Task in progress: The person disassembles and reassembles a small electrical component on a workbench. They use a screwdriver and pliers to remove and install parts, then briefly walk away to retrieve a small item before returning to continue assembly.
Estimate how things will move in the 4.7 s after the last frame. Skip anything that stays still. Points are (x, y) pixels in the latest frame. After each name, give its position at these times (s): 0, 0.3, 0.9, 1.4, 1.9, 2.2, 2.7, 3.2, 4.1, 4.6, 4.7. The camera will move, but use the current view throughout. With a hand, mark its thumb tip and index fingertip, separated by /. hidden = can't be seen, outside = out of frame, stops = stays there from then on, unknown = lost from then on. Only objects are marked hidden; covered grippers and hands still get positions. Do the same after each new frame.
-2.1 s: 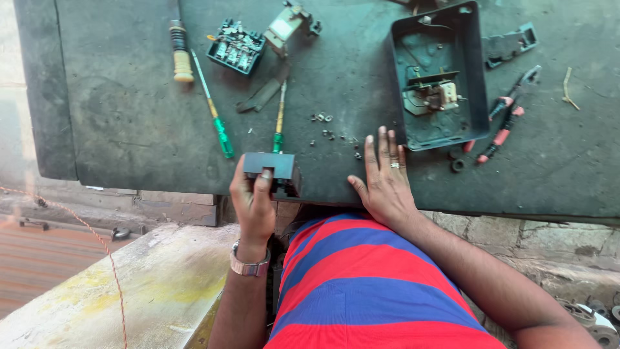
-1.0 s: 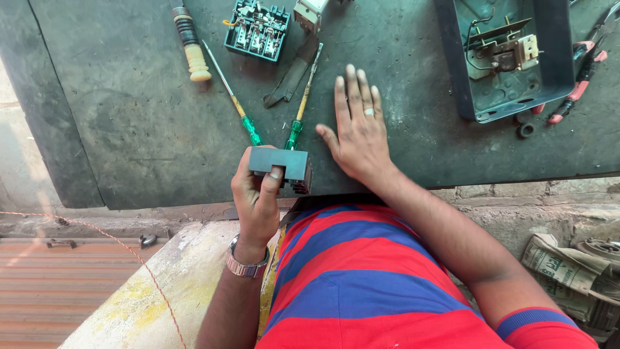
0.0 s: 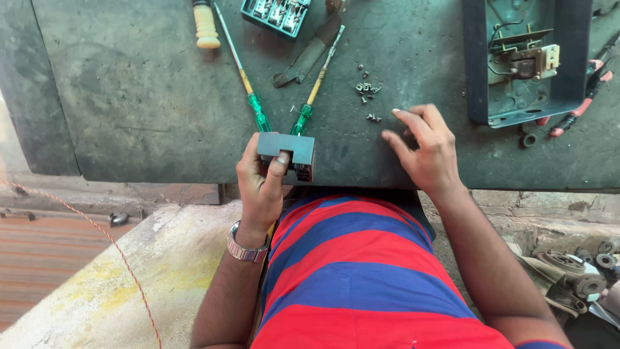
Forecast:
black plastic contact block: (288, 155) (304, 152) (361, 160) (448, 144) (456, 119) (464, 120) (468, 129) (451, 137) stops
dark open metal enclosure box with coil: (526, 53) (526, 53) (526, 53) (506, 76) (523, 110) (523, 110) (515, 107) (540, 105) (519, 106) (522, 108) (512, 110)
bunch of small screws and nuts: (367, 93) (370, 95) (387, 73) stops
left hand: (284, 150)/(284, 146) (301, 147)/(300, 148) (352, 150)/(362, 147) (463, 140)/(439, 131) (458, 129)/(440, 110) (470, 138)/(450, 93) (462, 157)/(468, 118) (545, 128)/(555, 109) (507, 120)/(508, 121) (510, 125)/(521, 105) (503, 127)/(504, 120)
right hand: (381, 134)/(391, 109) (372, 116)/(378, 100) (580, 94)/(601, 78) (552, 105)/(569, 113) (583, 125)/(596, 99) (542, 124)/(545, 99) (532, 113)/(527, 107) (529, 113)/(526, 109) (532, 117)/(536, 100) (532, 118)/(527, 110) (528, 120)/(519, 117)

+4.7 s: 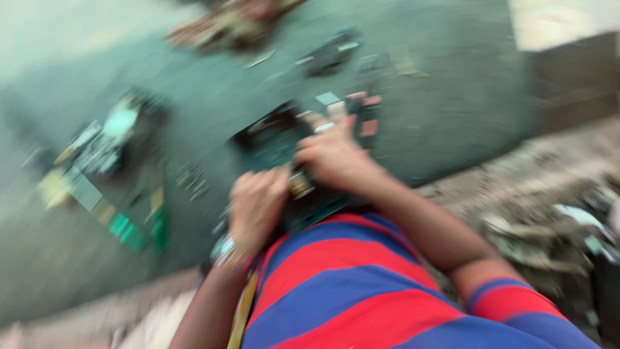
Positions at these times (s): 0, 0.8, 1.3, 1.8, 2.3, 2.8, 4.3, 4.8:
black plastic contact block: (215, 216) (215, 216) (215, 216) (215, 216) (215, 216) (215, 216) (215, 216) (256, 154)
dark open metal enclosure box with coil: (289, 165) (279, 168) (294, 173) (294, 158) (293, 158) (295, 159) (302, 158) (302, 158)
left hand: (278, 183)/(281, 177) (277, 182)/(278, 168) (276, 186)/(280, 166) (260, 157)/(262, 148) (273, 155)/(273, 160) (269, 148)/(266, 149) (236, 212)/(205, 184) (260, 166)/(244, 142)
right hand: (310, 165)/(304, 164) (304, 167)/(296, 167) (310, 167)/(294, 154) (289, 132)/(282, 123) (288, 129)/(283, 122) (283, 129)/(281, 123) (390, 122)/(396, 125) (372, 158)/(377, 161)

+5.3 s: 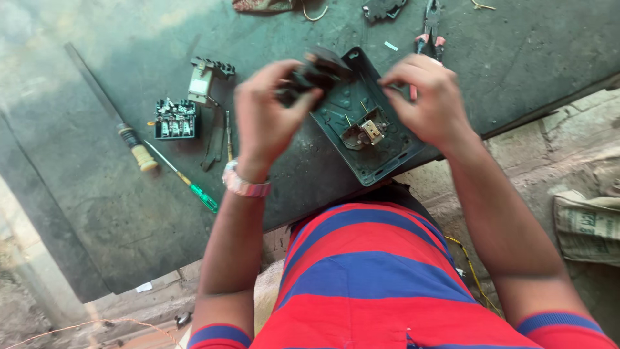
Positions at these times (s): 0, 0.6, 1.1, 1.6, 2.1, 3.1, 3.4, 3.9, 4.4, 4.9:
black plastic contact block: (315, 78) (305, 81) (342, 81) (344, 83) (347, 84) (343, 86) (342, 87) (342, 91) stops
left hand: (317, 92)/(304, 67) (314, 94)/(303, 72) (333, 96)/(332, 89) (335, 102)/(337, 88) (337, 100)/(337, 86) (334, 100)/(334, 89) (332, 99)/(334, 90) (341, 107)/(335, 91) (346, 109)/(336, 91) (344, 110)/(336, 100)
right hand: (390, 91)/(390, 83) (386, 72)/(385, 66) (392, 76)/(391, 65) (379, 82)/(376, 47) (380, 112)/(368, 104) (380, 114)/(370, 111) (378, 116)/(363, 111) (378, 114)/(366, 111) (379, 112)/(359, 106) (337, 160)/(329, 136)

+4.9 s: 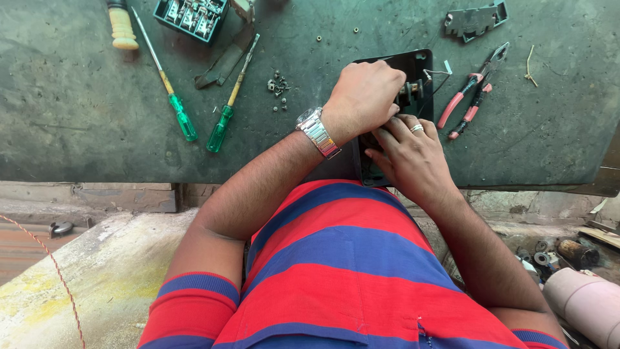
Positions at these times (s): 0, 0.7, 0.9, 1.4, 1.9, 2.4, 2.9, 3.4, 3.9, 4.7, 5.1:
left hand: (390, 105)/(388, 92) (391, 103)/(388, 91) (390, 103)/(388, 93) (392, 102)/(391, 91) (390, 99)/(390, 90) (395, 93)/(395, 88) (397, 90)/(396, 87) (397, 90)/(395, 86) (398, 89)/(396, 88) (400, 93)/(397, 87) (391, 101)/(392, 92)
right hand: (370, 151)/(373, 125) (367, 140)/(374, 125) (366, 139)/(372, 124) (365, 138)/(371, 126) (366, 136)/(373, 128) (367, 135)/(377, 134) (370, 131)/(377, 132) (369, 129)/(375, 132) (367, 133)/(377, 134) (373, 128)/(379, 129) (370, 127)/(377, 123)

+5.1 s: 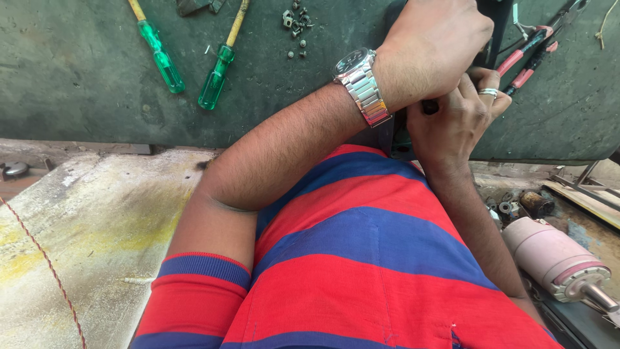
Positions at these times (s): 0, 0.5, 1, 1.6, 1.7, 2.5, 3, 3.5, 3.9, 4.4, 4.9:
black plastic contact block: hidden hidden (529, 59) (558, 60) (553, 61) (544, 66) (577, 98) (577, 98) (577, 98) (577, 98) hidden
left hand: (454, 60)/(458, 48) (450, 72)/(457, 53) (463, 81)/(479, 63) (472, 74)/(503, 43) (469, 76)/(501, 44) (462, 73)/(496, 48) (473, 91)/(528, 38) (594, 325)/outside (557, 334)/(568, 337) outside (482, 176)/(488, 171)
right hand: (420, 93)/(431, 89) (446, 103)/(462, 88) (480, 101)/(533, 44) (484, 96)/(519, 28) (484, 95)/(514, 38) (478, 92)/(503, 44) (512, 119)/(545, 70) (472, 193)/(483, 185) (420, 199)/(424, 193) (447, 204)/(453, 199) (478, 224)/(484, 219)

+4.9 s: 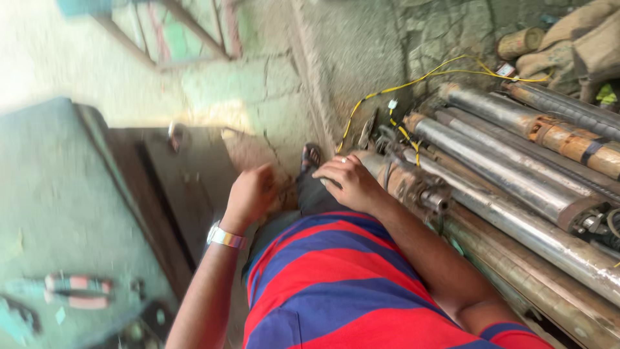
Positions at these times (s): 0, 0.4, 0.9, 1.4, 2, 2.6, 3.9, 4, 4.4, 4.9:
left hand: (274, 188)/(267, 185) (218, 158)/(209, 163) (232, 105)/(224, 105) (243, 53)/(235, 54) (277, 76)/(271, 72) (296, 97)/(288, 97) (392, 150)/(393, 154) (390, 147)/(391, 152) (385, 151)/(389, 153) (333, 157)/(342, 165)
right hand: (325, 185)/(318, 179) (336, 143)/(333, 137) (329, 84)/(327, 78) (382, 47)/(381, 40) (416, 55)/(415, 52) (414, 31)/(412, 26) (333, 48)/(324, 56) (346, 42)/(336, 50) (344, 44)/(336, 52) (311, 36)/(304, 43)

